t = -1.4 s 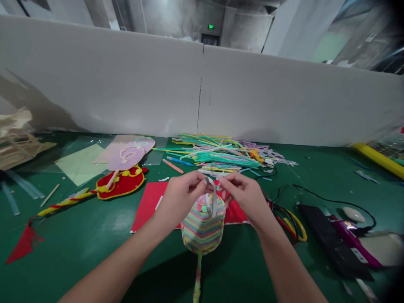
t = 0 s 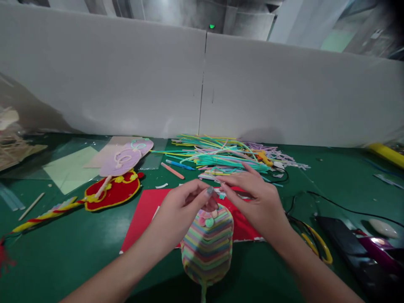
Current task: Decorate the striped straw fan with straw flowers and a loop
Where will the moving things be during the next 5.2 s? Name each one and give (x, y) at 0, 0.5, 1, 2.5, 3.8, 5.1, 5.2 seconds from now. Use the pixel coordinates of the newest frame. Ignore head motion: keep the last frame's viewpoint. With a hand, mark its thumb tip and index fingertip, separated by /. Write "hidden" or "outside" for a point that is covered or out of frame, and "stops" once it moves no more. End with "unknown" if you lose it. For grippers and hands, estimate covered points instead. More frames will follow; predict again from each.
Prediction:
pale lavender straw strip: (216, 192) (218, 213) (217, 206) (218, 209) stops
left hand: (212, 190)/(214, 201) (210, 190)/(213, 203) (211, 213)/(212, 216) (212, 213)/(211, 227) (213, 213)/(208, 225) stops
right hand: (226, 188)/(215, 182) (224, 198)/(209, 190) (223, 205)/(221, 215) (221, 209)/(221, 222) (221, 205)/(219, 218) stops

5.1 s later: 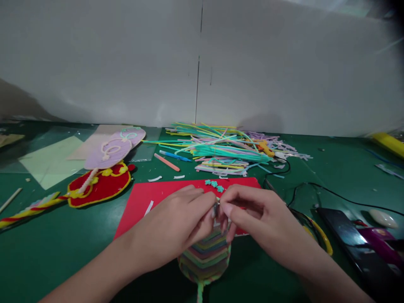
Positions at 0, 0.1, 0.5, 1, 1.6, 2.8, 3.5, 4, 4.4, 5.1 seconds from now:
pale lavender straw strip: (218, 212) (218, 212) (217, 213) (206, 225) (201, 220) (217, 218) (212, 239) (217, 243) (220, 240) (213, 240)
left hand: (213, 212)/(205, 228) (211, 211)/(205, 227) (210, 210)/(207, 226) (210, 201)/(204, 217) (200, 181)/(194, 198) (206, 212)/(204, 219) (213, 217)/(215, 243) (216, 214)/(209, 240) (213, 220)/(209, 238) (213, 222)/(210, 238)
right hand: (221, 208)/(221, 220) (222, 208)/(220, 221) (221, 209)/(217, 220) (222, 206)/(220, 216) (221, 194)/(222, 208) (219, 202)/(219, 215) (222, 217)/(225, 234) (222, 219)/(227, 238) (224, 217)/(229, 235) (226, 216)/(230, 233)

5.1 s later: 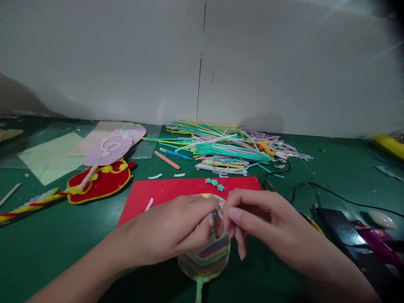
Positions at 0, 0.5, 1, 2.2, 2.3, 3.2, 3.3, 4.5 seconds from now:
pale lavender straw strip: (213, 238) (216, 232) (216, 225) (216, 227) (216, 227) (214, 229) (214, 229) (205, 213)
left hand: (214, 220)/(210, 236) (212, 218)/(205, 231) (208, 212)/(205, 226) (203, 210)/(206, 216) (202, 210)/(206, 217) (208, 209)/(205, 217) (208, 209)/(205, 216) (198, 176)/(199, 195)
right hand: (227, 214)/(231, 231) (222, 221)/(224, 227) (224, 213)/(222, 221) (225, 203)/(218, 217) (223, 206)/(216, 216) (222, 202)/(212, 213) (222, 202)/(212, 213) (226, 192)/(225, 197)

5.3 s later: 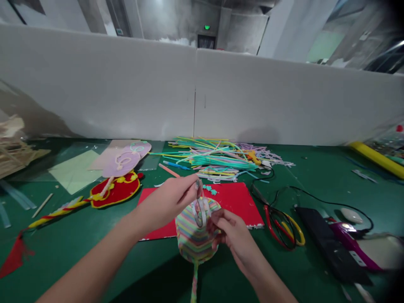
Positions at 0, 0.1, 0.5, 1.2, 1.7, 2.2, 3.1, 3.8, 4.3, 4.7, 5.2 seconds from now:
pale lavender straw strip: (201, 210) (205, 213) (220, 214) (225, 220) (230, 220) (229, 207) (222, 189) (231, 177) (232, 178) (233, 178) (214, 184)
left hand: (196, 187)/(194, 200) (198, 185)/(197, 199) (218, 188)/(215, 203) (210, 180)/(206, 207) (211, 197)/(199, 219) (197, 189)/(198, 187) (190, 184)/(193, 187) (209, 172)/(211, 184) (214, 175)/(213, 187) (218, 179)/(214, 189) (195, 185)/(195, 190)
right hand: (211, 217)/(212, 223) (213, 220)/(215, 227) (236, 216)/(228, 205) (221, 218)/(214, 229) (243, 233)/(235, 245) (231, 201)/(226, 207) (219, 179)/(223, 183) (237, 160)/(238, 164) (239, 162)/(240, 167) (240, 163)/(241, 168) (221, 179)/(222, 181)

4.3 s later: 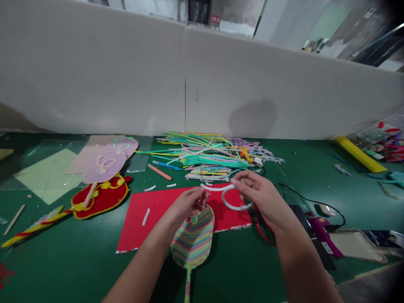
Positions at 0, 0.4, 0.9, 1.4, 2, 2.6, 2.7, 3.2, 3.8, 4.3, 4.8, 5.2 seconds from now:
pale lavender straw strip: (226, 193) (227, 193) (207, 193) (201, 199) (202, 202) (202, 203) (202, 202) (200, 204) (198, 203) (201, 204) (198, 202) (191, 204)
left hand: (207, 187)/(206, 199) (212, 191)/(207, 200) (187, 193)/(188, 197) (185, 199)/(185, 203) (187, 203)/(186, 206) (185, 203)/(184, 204) (185, 202)/(185, 206) (184, 205)/(183, 207) (180, 206)/(181, 203) (184, 208)/(186, 204) (182, 204)/(184, 201) (184, 204)/(185, 202)
right hand: (234, 180)/(235, 182) (235, 181)/(235, 183) (214, 190)/(215, 191) (213, 198)/(211, 197) (214, 200)/(210, 197) (213, 202)/(209, 197) (213, 202)/(209, 197) (211, 202)/(212, 203) (210, 205)/(207, 204) (204, 204)/(202, 204) (205, 198)/(205, 198) (191, 212)/(194, 210)

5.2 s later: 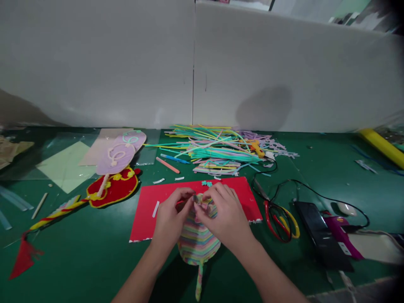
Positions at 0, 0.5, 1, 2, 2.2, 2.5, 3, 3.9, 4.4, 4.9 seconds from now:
pale lavender straw strip: (199, 198) (202, 196) (207, 195) (213, 204) (212, 204) (208, 205) (206, 201) stops
left hand: (193, 198)/(194, 195) (191, 198)/(191, 195) (188, 196)/(188, 193) (192, 197)/(192, 194) (191, 196)/(191, 194) (194, 196)/(197, 193) (198, 195)/(204, 194) (197, 195)/(199, 197) (196, 199)/(193, 201) (193, 198)/(195, 200)
right hand: (200, 205)/(203, 204) (212, 195)/(210, 198) (225, 195)/(226, 199) (214, 199)/(210, 200) (214, 199)/(210, 200) (212, 200)/(208, 200) (211, 199)/(207, 201) (212, 200)/(208, 200) (212, 200)/(209, 199) (210, 198)/(207, 199)

